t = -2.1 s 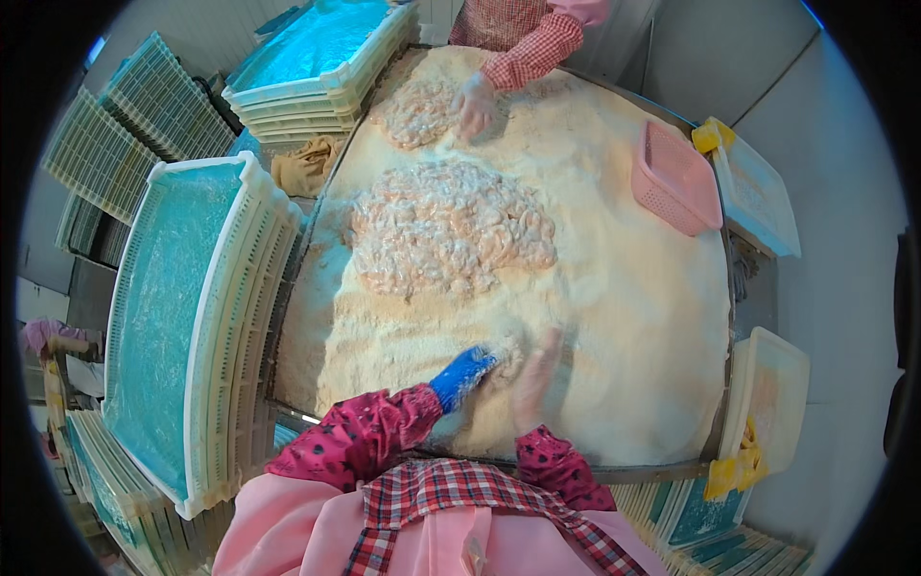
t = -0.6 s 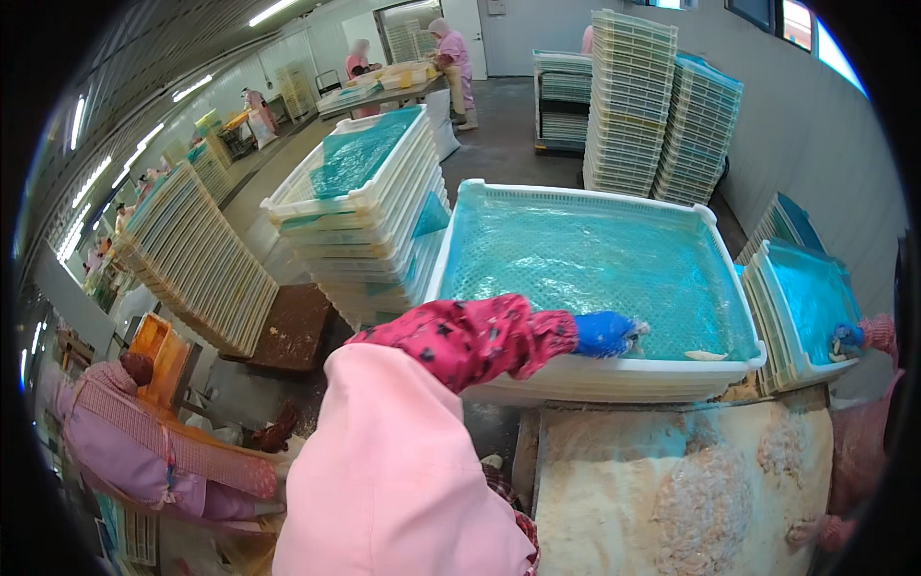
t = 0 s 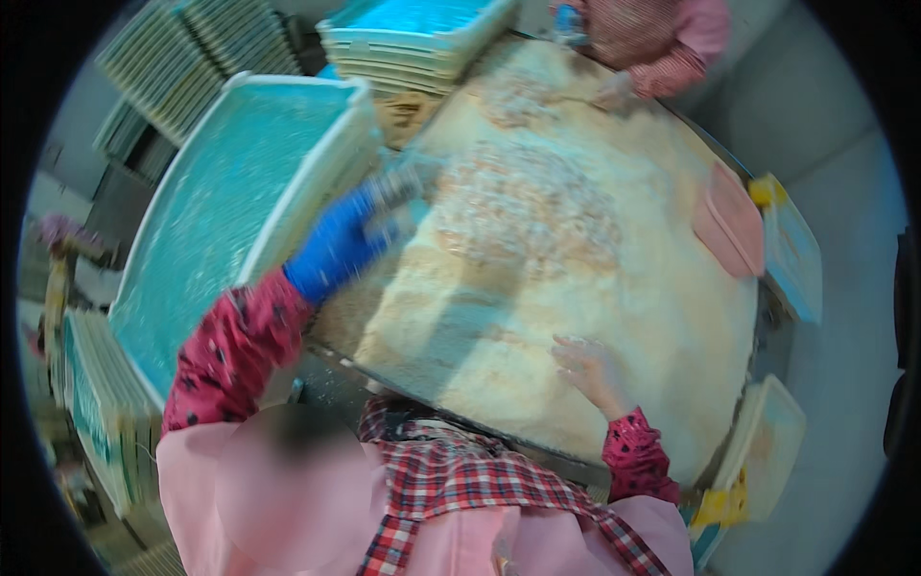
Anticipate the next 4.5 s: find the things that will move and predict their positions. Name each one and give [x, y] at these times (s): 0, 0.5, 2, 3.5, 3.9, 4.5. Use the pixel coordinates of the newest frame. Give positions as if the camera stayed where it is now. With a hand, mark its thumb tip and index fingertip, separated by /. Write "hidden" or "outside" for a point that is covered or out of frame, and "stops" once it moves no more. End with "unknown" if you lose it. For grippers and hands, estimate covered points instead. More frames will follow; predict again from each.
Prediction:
flour-coated meat strip: hidden [539, 340] [499, 333] [482, 336] [462, 319] [465, 330]
left hand: [407, 229]/[410, 176] [506, 346]/[520, 333] [478, 348]/[487, 315] [484, 348]/[488, 323] [459, 332]/[470, 316] [461, 316]/[475, 311]
right hand: [564, 374]/[562, 347] [582, 362]/[591, 343] [565, 351]/[565, 331] [593, 250]/[603, 242] [573, 341]/[578, 322] [583, 356]/[581, 340]

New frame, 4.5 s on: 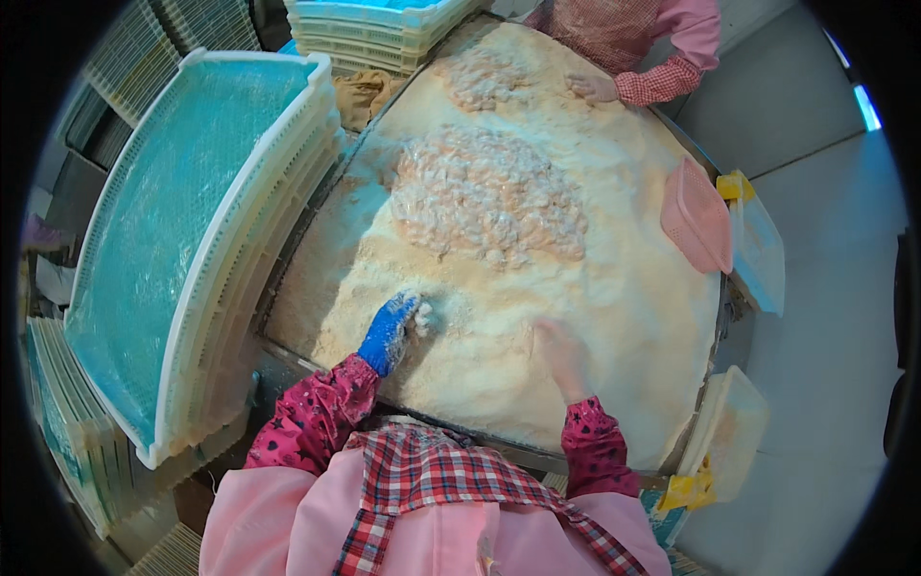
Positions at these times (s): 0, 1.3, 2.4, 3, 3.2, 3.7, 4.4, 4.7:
flour-coated meat strip: [417, 314] [490, 322] [467, 311] [253, 127] [264, 123] [255, 141] stops
flour-coated meat strip: hidden hidden hidden hidden hidden [547, 237] [520, 325] [478, 316]
left hand: [414, 299]/[427, 294] [487, 344]/[497, 299] [456, 306]/[468, 271] [232, 80]/[267, 86] [256, 83]/[288, 85] [356, 138]/[383, 129] [506, 349]/[521, 319] [482, 327]/[490, 310]
right hand: [536, 341]/[535, 324] [474, 380]/[501, 306] [454, 358]/[482, 289] [544, 246]/[551, 234] [553, 249]/[560, 245] [548, 239]/[555, 232] [544, 294]/[549, 276] [559, 255]/[560, 241]

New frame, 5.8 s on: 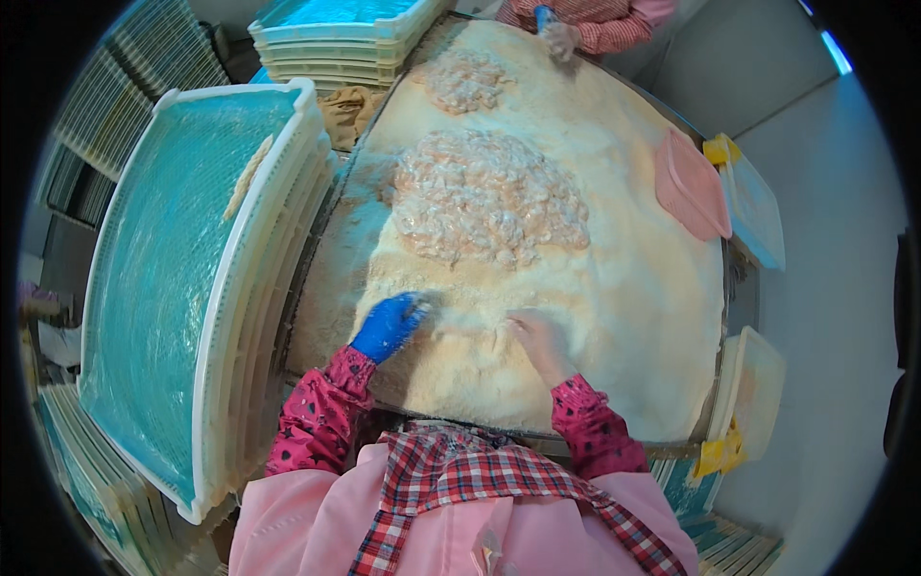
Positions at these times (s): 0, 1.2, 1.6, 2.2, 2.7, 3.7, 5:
flour-coated meat strip: [426, 305] [466, 349] [386, 302] [417, 319] [367, 307] [477, 319] [138, 403]
left hand: [422, 303]/[425, 292] [455, 314]/[465, 289] [357, 280]/[372, 264] [392, 293]/[410, 275] [337, 287]/[357, 263] [478, 327]/[481, 290] [107, 393]/[127, 333]
right hand: [511, 331]/[510, 310] [462, 322]/[463, 285] [459, 331]/[459, 303] [483, 365]/[472, 355] [405, 336]/[396, 323] [496, 365]/[514, 297] [498, 225]/[497, 215]

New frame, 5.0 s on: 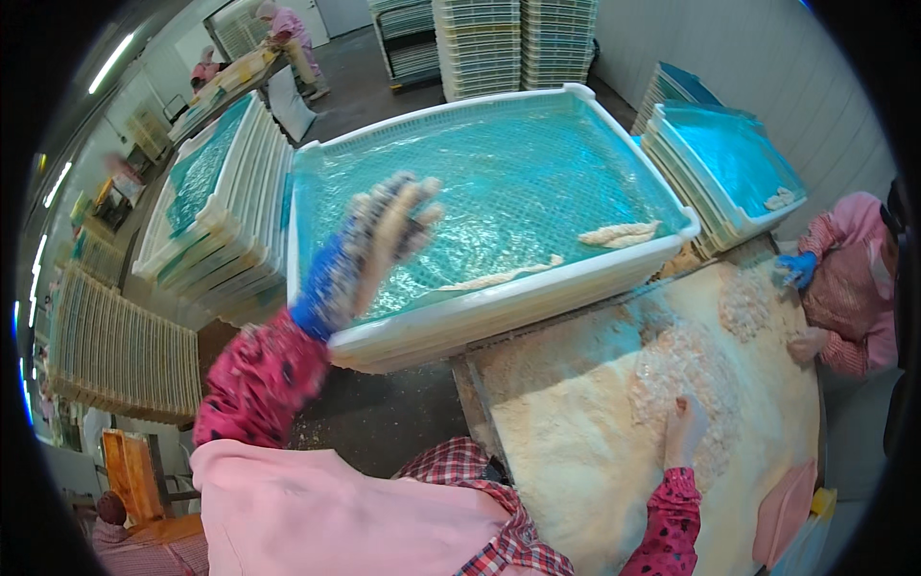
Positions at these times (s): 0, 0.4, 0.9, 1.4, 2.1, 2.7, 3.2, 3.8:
flour-coated meat strip: [383, 245] [349, 313] [353, 334] stops
flour-coated meat strip: [682, 403] [712, 424] [603, 465] [581, 454] [592, 448] [609, 473] [624, 467] [594, 192]
left hand: [377, 206]/[427, 198] [337, 249]/[362, 248] [575, 456]/[590, 439] [576, 462]/[590, 456] [582, 454]/[600, 447] [594, 485]/[618, 474] [599, 459]/[615, 461] [594, 183]/[588, 177]
right hand: [674, 410]/[679, 403] [688, 421]/[694, 416] [619, 491]/[632, 479] [685, 465]/[694, 458] [624, 499]/[640, 489] [621, 524]/[641, 512] [617, 472]/[654, 454] [677, 476]/[689, 466]

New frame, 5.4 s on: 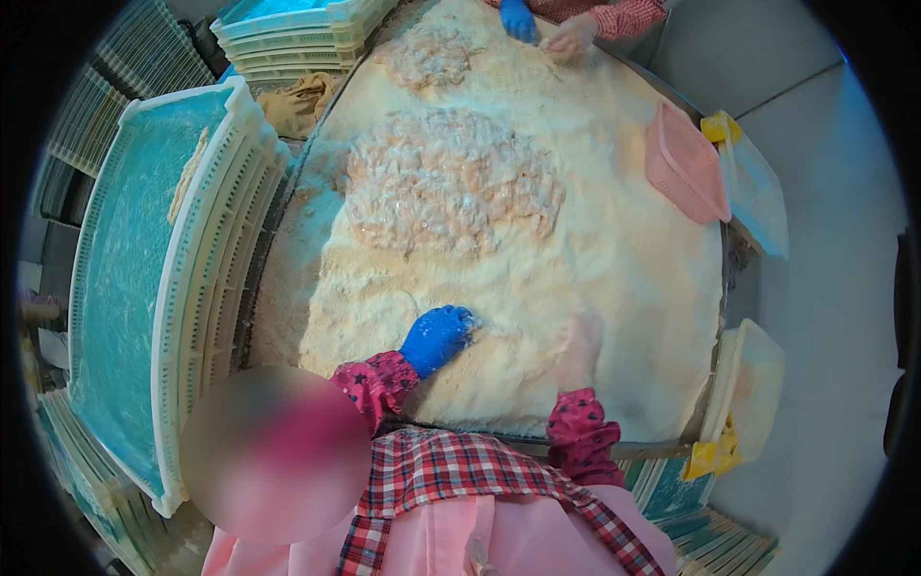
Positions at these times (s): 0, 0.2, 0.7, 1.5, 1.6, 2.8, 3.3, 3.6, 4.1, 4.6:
flour-coated meat strip: [492, 330] [487, 317] [437, 336] [153, 292] stops
flour-coated meat strip: hidden hidden hidden [451, 313] [479, 294] [445, 321] [438, 338] [416, 337] [125, 146] [141, 219]
flour-coated meat strip: hidden hidden hidden hidden hidden hidden hidden hidden [546, 213] [502, 284]
left hand: [470, 342]/[477, 322] [479, 334]/[483, 319] [413, 299]/[448, 304] [128, 349]/[140, 329] [126, 368]/[126, 344] [409, 294]/[440, 273] [408, 335]/[425, 294] [390, 313]/[412, 299] [142, 143]/[159, 134] [139, 206]/[151, 178]
right hand: [566, 316]/[573, 301] [546, 323]/[547, 299] [516, 322]/[528, 295] [450, 315]/[437, 311] [478, 307]/[469, 298] [459, 344]/[452, 324] [420, 357]/[410, 303] [472, 286]/[487, 251] [545, 228]/[551, 211] [526, 283]/[524, 269]

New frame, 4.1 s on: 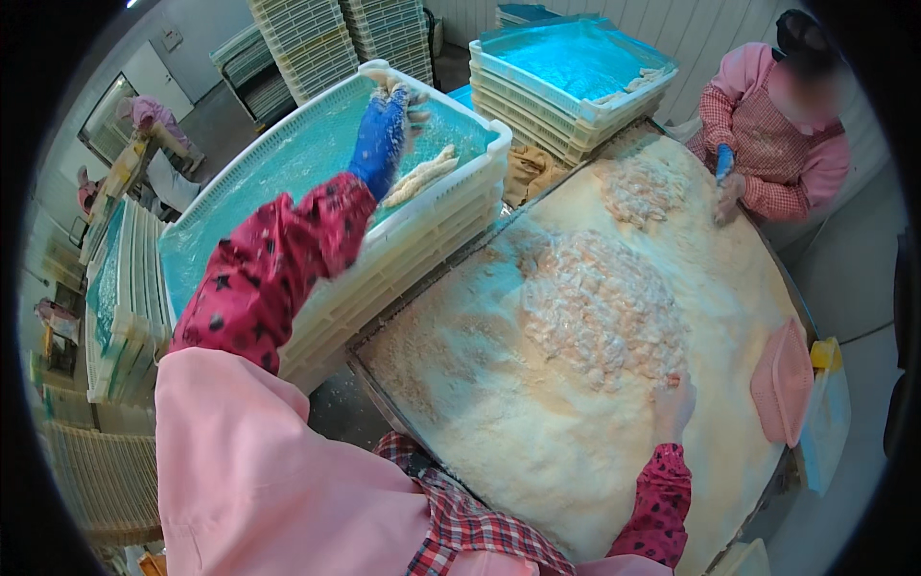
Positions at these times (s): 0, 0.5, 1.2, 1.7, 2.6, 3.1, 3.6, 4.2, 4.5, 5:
flour-coated meat strip: [391, 89] [373, 162] [408, 164] stops
flour-coated meat strip: [669, 380] [608, 419] [558, 420] [533, 409] [554, 396] [534, 415] [543, 414] [538, 458] [553, 457] [536, 402]
left hand: [422, 106]/[433, 109] [398, 158]/[410, 141] [549, 427]/[561, 422] [527, 420]/[537, 399] [545, 404]/[560, 395] [527, 434]/[539, 414] [545, 418]/[555, 409] [505, 399]/[522, 406] [543, 460]/[547, 443] [530, 392]/[541, 382]
right hand: [662, 392]/[675, 381] [627, 429]/[633, 418] [674, 408]/[682, 407] [579, 457]/[597, 440] [649, 427]/[655, 420] [685, 446]/[690, 442] [622, 491]/[627, 483] [600, 500]/[608, 489] [571, 486]/[577, 470] [562, 467]/[570, 453]

